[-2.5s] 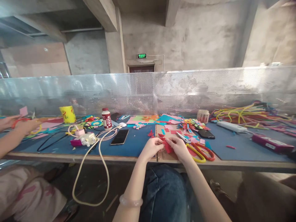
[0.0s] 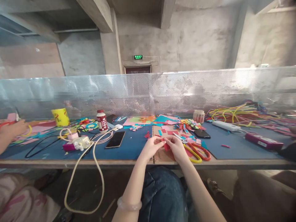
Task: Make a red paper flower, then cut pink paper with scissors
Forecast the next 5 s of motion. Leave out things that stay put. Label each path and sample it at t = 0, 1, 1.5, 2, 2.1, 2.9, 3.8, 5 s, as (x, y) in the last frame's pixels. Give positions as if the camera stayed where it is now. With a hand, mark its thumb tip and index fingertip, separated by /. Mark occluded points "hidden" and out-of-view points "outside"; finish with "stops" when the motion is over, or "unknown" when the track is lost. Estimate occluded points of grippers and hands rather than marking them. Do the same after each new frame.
red folded paper: (165, 143) (160, 141) (160, 141) (161, 142) (161, 142) (162, 143) (162, 142) (159, 140)
left hand: (166, 142)/(164, 142) (161, 139)/(163, 140) (161, 140)/(162, 138) (159, 143)/(162, 139) (159, 144)/(162, 139) (158, 144)/(161, 141) (159, 144)/(162, 142) (157, 140)/(157, 140)
right hand: (165, 137)/(165, 140) (160, 143)/(160, 139) (162, 144)/(159, 138) (164, 143)/(162, 138) (164, 143)/(162, 139) (165, 142)/(162, 140) (165, 139)/(163, 142) (163, 142)/(163, 137)

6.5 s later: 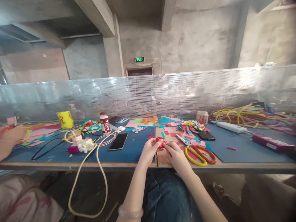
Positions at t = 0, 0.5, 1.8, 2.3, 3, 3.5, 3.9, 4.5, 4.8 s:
left hand: (161, 139)/(161, 142) (163, 142)/(162, 140) (162, 142)/(161, 143) (163, 144)/(163, 144) (166, 147)/(165, 144) (167, 148)/(165, 145) (167, 147)/(168, 144) (165, 143)/(168, 143) (167, 145)/(168, 143)
right hand: (167, 150)/(161, 145) (164, 144)/(163, 145) (166, 142)/(163, 144) (166, 143)/(163, 145) (166, 144)/(165, 146) stops

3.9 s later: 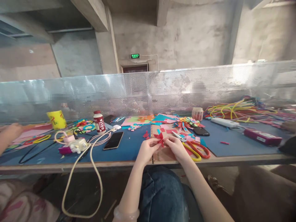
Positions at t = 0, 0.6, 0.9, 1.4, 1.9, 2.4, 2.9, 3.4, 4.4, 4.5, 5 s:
left hand: (162, 144)/(163, 141) (160, 140)/(164, 140) (162, 143)/(163, 140) (162, 142)/(160, 140) (161, 143)/(162, 143) (162, 143)/(162, 143) (162, 143)/(162, 145) (157, 138)/(158, 139) (157, 139)/(158, 141) stops
right hand: (163, 140)/(163, 143) (162, 139)/(164, 144) (163, 140)/(163, 143) (163, 140)/(162, 142) (164, 140)/(161, 143) (162, 140)/(161, 144) (162, 140)/(161, 143) (163, 137)/(158, 140) (161, 140)/(157, 144) stops

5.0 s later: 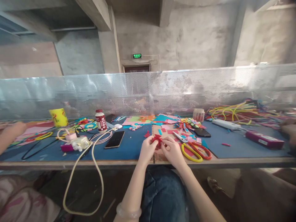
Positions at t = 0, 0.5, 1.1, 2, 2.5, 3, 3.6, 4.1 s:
right hand: (162, 143)/(158, 144) (162, 144)/(156, 139) (161, 149)/(156, 140) (164, 142)/(165, 148) (165, 140)/(164, 144) (164, 139)/(163, 144) (160, 145)/(161, 138) (162, 144)/(164, 143)

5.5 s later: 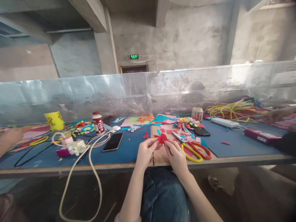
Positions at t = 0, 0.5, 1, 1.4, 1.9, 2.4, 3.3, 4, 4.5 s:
right hand: (167, 146)/(162, 143) (166, 147)/(161, 145) (169, 142)/(167, 140) (168, 143)/(165, 142) (168, 144)/(165, 142) (167, 144)/(165, 143) (165, 144)/(164, 145) (165, 146)/(164, 146) (167, 144)/(165, 144)

